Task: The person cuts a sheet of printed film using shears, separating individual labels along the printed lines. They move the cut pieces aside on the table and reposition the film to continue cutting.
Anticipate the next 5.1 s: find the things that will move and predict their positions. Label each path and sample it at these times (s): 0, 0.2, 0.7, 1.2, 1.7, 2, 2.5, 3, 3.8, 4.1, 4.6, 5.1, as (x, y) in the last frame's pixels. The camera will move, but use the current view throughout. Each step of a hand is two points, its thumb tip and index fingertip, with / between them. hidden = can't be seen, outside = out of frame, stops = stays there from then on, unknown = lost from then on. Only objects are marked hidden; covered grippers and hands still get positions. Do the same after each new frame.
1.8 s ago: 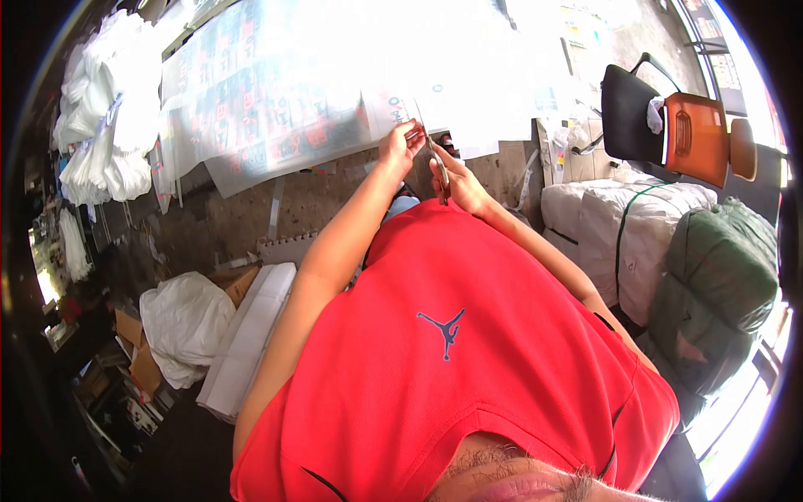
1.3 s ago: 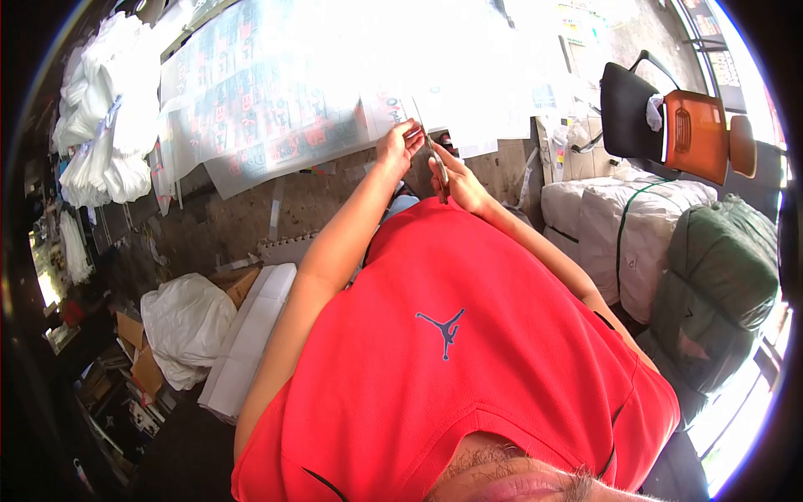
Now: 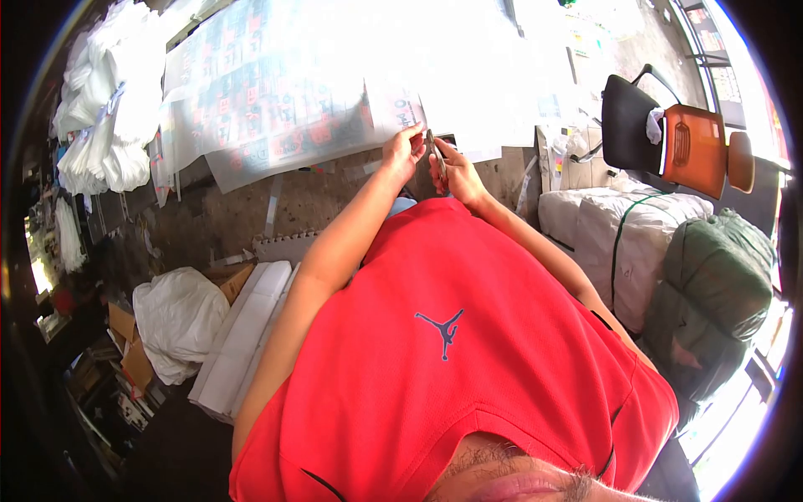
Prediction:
metal shears: (433, 146) (432, 147) (430, 143) (431, 143) (430, 135) (428, 134) (428, 128) (428, 120) (427, 108) (427, 105) (424, 88) (420, 67)
left hand: (419, 122)/(418, 123) (417, 124)/(415, 125) (383, 119)/(377, 111) (397, 124)/(394, 108) (399, 131)/(395, 114) (398, 132)/(395, 114) (400, 137)/(396, 119) stops
right hand: (435, 160)/(435, 139) (433, 158)/(433, 139) (430, 153)/(430, 137) (428, 150)/(430, 130) (426, 139)/(427, 122) (425, 136)/(424, 119) (431, 137)/(427, 115) (422, 119)/(428, 108) (426, 106)/(427, 98) (424, 109)/(424, 99) (417, 89)/(419, 82) (412, 65)/(414, 61)

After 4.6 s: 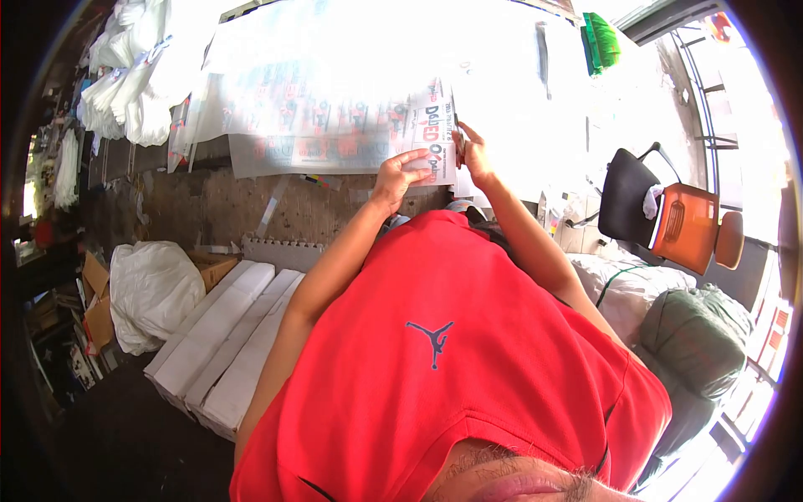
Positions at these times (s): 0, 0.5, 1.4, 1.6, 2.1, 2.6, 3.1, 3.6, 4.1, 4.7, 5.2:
metal shears: (457, 128) (457, 109) (458, 93) (459, 91) (460, 85) (461, 82) (459, 78) (459, 72) (458, 68) (454, 61) (451, 53)
printed film label strip: (432, 131) (433, 122) (437, 117) (439, 116) (440, 117) (440, 116) (439, 111) (439, 109) (440, 106) (440, 100) (438, 97)
right hand: (452, 128)/(453, 122) (452, 104)/(453, 101) (456, 87)/(450, 86) (458, 89)/(454, 85) (463, 90)/(457, 79) (459, 82)/(455, 77) (460, 77)/(455, 74) (465, 80)/(457, 68) (465, 74)/(456, 62) (461, 67)/(452, 55) (452, 50)/(446, 44)

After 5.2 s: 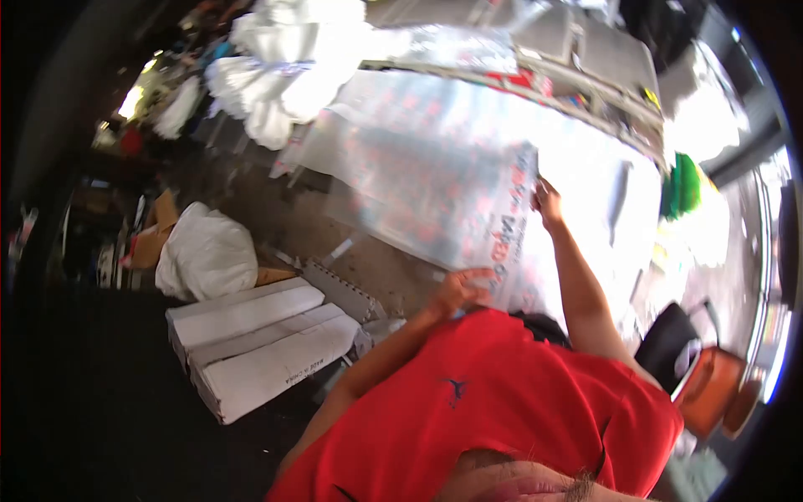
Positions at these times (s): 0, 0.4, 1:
metal shears: (537, 183) (538, 168) (562, 235)
printed film label strip: (508, 226) (504, 222) (481, 217)
left hand: (485, 291)/(491, 273) (482, 286)/(488, 267) (451, 270)/(447, 263)
right hand: (538, 181)/(536, 172) (542, 157)/(537, 166) (554, 246)/(563, 224)

